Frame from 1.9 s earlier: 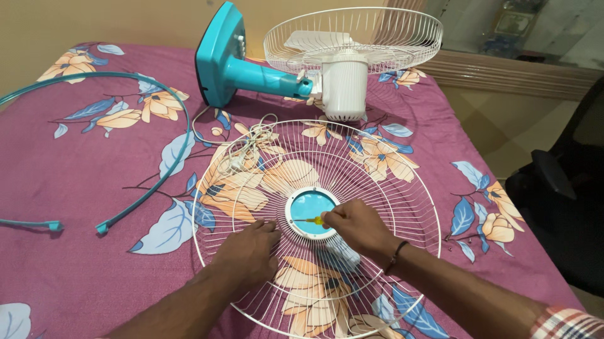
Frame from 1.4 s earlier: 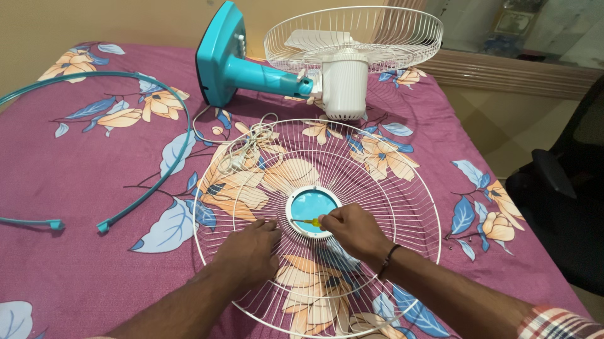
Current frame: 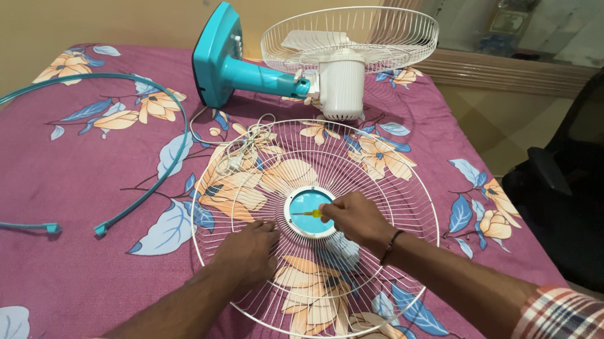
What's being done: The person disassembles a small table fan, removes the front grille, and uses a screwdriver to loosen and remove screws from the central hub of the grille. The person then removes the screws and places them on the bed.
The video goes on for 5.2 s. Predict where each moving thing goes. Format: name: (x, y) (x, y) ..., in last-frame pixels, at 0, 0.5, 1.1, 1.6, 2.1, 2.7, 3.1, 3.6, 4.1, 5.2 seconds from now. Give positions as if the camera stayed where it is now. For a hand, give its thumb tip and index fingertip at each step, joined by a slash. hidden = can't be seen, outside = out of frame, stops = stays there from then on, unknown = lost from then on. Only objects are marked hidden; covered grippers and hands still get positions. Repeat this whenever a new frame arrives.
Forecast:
yellow-handled screwdriver: (315, 214) (313, 219) (304, 206) (335, 204) (333, 220) hidden hidden hidden (327, 215) (327, 215)
left hand: (271, 259)/(275, 232) (271, 259)/(275, 231) (271, 259)/(274, 230) (269, 255)/(272, 237) (268, 243)/(269, 227) (264, 223)/(261, 200) (258, 225)/(258, 206) (257, 232)/(257, 212) (258, 232)/(260, 212) (277, 229)/(278, 210)
right hand: (322, 210)/(325, 225) (319, 215)/(324, 228) (311, 216)/(304, 213) (350, 207)/(344, 198) (345, 224)/(341, 216) (293, 215)/(306, 236) (298, 223)/(302, 229) (294, 211)/(309, 230) (294, 220)/(299, 223) (308, 209)/(310, 208)

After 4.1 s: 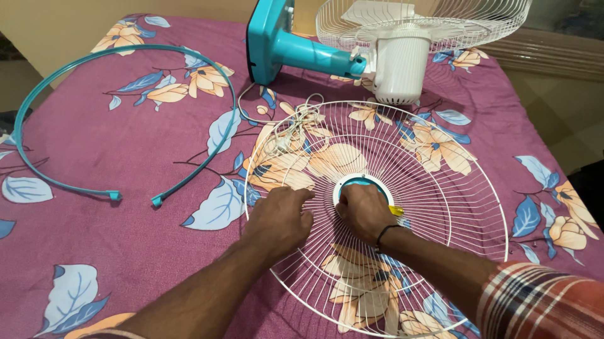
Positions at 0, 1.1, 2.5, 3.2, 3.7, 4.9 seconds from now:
small metal screw: hidden hidden outside outside (527, 239) (527, 239)
left hand: (309, 215)/(309, 195) (329, 214)/(329, 194) outside outside (536, 232)/(526, 218) (497, 249)/(482, 227)
right hand: (341, 205)/(346, 209) (359, 196)/(361, 194) outside outside (576, 266)/(574, 265) (574, 235)/(565, 231)

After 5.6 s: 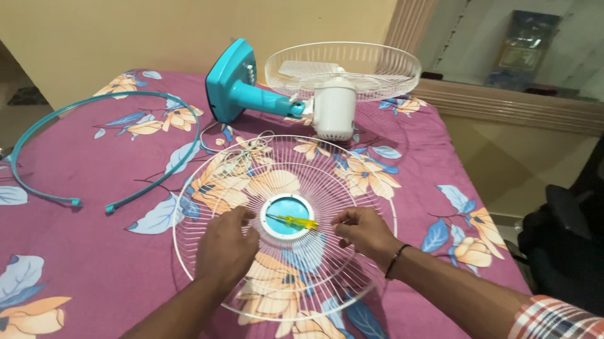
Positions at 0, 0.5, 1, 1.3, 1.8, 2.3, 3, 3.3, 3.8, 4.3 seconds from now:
yellow-handled screwdriver: (295, 221) (290, 221) (296, 210) (303, 199) (297, 190) (298, 193) (297, 188) (294, 184) (286, 182) (282, 181)
left hand: (255, 231)/(250, 216) (249, 237)/(248, 214) (255, 222)/(258, 199) (265, 234)/(267, 199) (265, 243)/(266, 201) stops
right hand: (337, 231)/(334, 228) (307, 228)/(313, 218) (311, 222)/(314, 223) (318, 208)/(317, 206) (313, 190)/(315, 206) (315, 193)/(314, 207) (309, 189)/(310, 193) (303, 183)/(307, 187) (295, 180)/(296, 185) (296, 179)/(292, 182)

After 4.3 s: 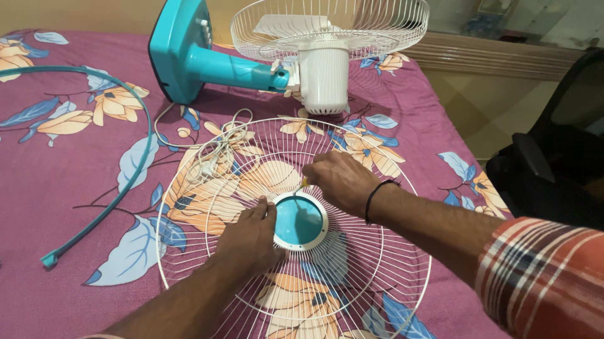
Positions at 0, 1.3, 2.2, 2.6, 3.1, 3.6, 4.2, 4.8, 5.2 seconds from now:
left hand: (282, 257)/(269, 204) (283, 259)/(268, 202) (284, 259)/(269, 203) (282, 260)/(269, 205) (283, 245)/(269, 203) (276, 228)/(267, 201) stops
right hand: (316, 175)/(309, 179) (315, 186)/(325, 185) (306, 191)/(316, 190) (314, 183)/(326, 192) (306, 189)/(312, 189) (301, 189)/(310, 182) (318, 177)/(308, 178) (317, 188)/(322, 195) (313, 184)/(314, 183)

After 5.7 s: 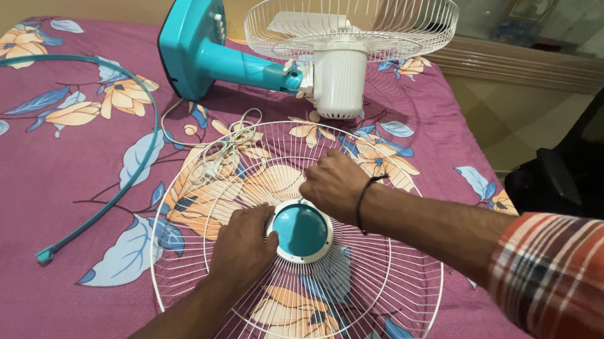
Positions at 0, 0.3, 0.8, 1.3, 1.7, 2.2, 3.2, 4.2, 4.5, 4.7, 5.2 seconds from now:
yellow-handled screwdriver: (304, 198) (311, 196) (321, 201) (316, 194) (312, 191) (324, 197) (308, 194) (317, 191) (321, 197) (319, 192) (311, 194)
right hand: (316, 196)/(326, 196) (327, 198)/(318, 196) (336, 202)/(340, 210) (320, 194)/(333, 190) (323, 188)/(324, 187) (329, 206)/(321, 195) (315, 191)/(319, 190) (327, 190)/(331, 189) (332, 198)/(333, 205) (326, 190)/(325, 188) (323, 192)/(321, 192)

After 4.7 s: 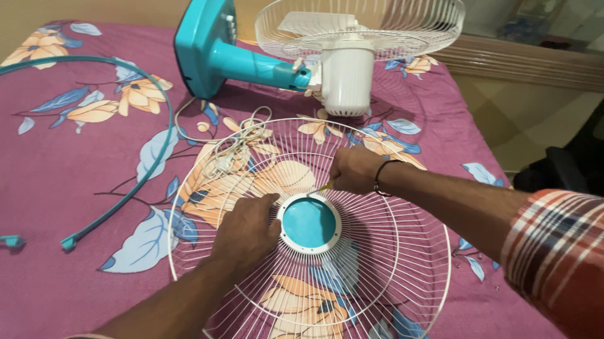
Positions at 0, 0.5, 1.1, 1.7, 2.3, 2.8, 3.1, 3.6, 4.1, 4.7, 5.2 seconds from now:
right hand: (332, 185)/(332, 183) (330, 186)/(328, 186) (329, 190)/(325, 195) (324, 188)/(320, 187) (333, 180)/(316, 185) (338, 185)/(337, 186) (332, 180)/(326, 182) (343, 183)/(320, 186) (340, 185)/(335, 188) (332, 182)/(333, 184) (338, 178)/(326, 182)

